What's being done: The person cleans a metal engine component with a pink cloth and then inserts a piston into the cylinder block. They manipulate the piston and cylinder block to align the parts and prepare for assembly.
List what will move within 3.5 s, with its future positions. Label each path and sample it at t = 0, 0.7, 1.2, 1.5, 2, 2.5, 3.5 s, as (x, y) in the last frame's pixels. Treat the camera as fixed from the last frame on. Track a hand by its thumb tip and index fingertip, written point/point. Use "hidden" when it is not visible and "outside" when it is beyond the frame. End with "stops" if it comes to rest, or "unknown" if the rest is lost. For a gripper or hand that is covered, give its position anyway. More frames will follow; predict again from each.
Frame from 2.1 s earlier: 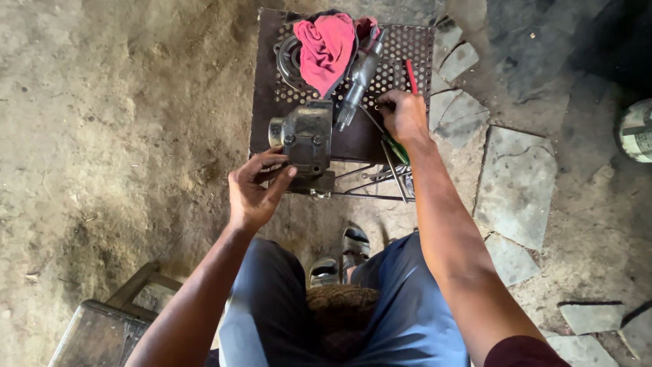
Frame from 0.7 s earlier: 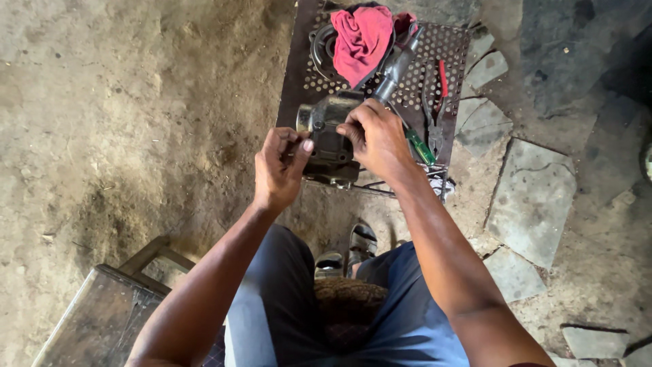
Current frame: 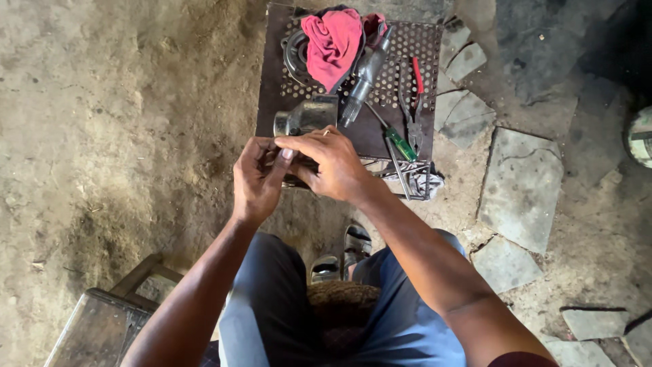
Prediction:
small dark bolt: (284, 149) (393, 97) (394, 100) (396, 97) hidden hidden hidden
small dark bolt: (294, 133) (294, 133) (294, 133) (291, 133) (293, 122) (292, 122) (310, 130)
left hand: (287, 151)/(283, 146) (303, 161)/(285, 125) (301, 157)/(286, 123) (290, 136)/(287, 126) (296, 123)/(289, 126) (296, 121)/(287, 124) (313, 134)/(309, 123)
right hand: (290, 169)/(276, 140) (389, 101)/(393, 89) (391, 104)/(391, 93) (391, 100)/(395, 90) (319, 133)/(327, 124) (319, 128)/(323, 122) (397, 155)/(405, 154)

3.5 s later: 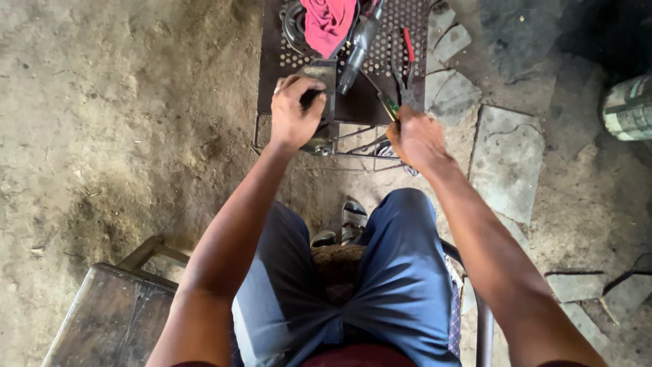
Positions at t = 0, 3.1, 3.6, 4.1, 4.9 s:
metal T-handle socket wrench: (400, 146) hidden hidden (412, 54) (396, 128)
left hand: (323, 97)/(319, 86) (330, 120)/(291, 67) (332, 119)/(284, 67) (330, 119)/(294, 70) (331, 120)/(302, 75)

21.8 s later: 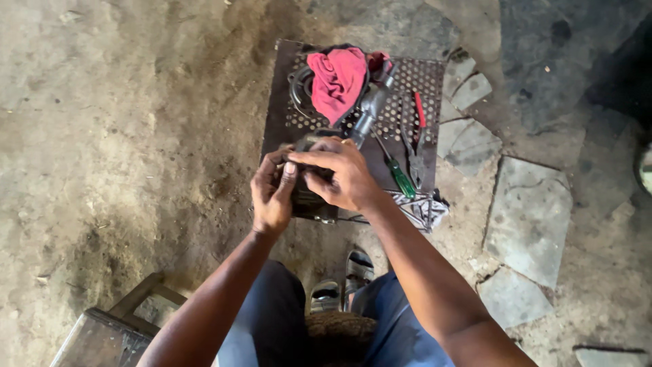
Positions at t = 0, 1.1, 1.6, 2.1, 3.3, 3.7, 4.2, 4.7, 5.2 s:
pliers with one red handle: (414, 149) (414, 149) (414, 149) (407, 159) (421, 147) (424, 145) (424, 133) stops
left hand: (292, 165)/(292, 151) (317, 184)/(305, 164) (319, 186)/(307, 165) (319, 187)/(307, 165) (316, 186)/(308, 165) (315, 187)/(308, 164) (314, 187)/(307, 164) (313, 186)/(306, 164) (304, 194)/(307, 160)
right hand: (308, 177)/(294, 158) (411, 136)/(413, 126) (400, 145)/(403, 134) (396, 147)/(403, 142) (411, 148)/(434, 146) (400, 143)/(405, 137) (405, 129)/(404, 122) (405, 133)/(401, 126) (411, 119)/(410, 111)

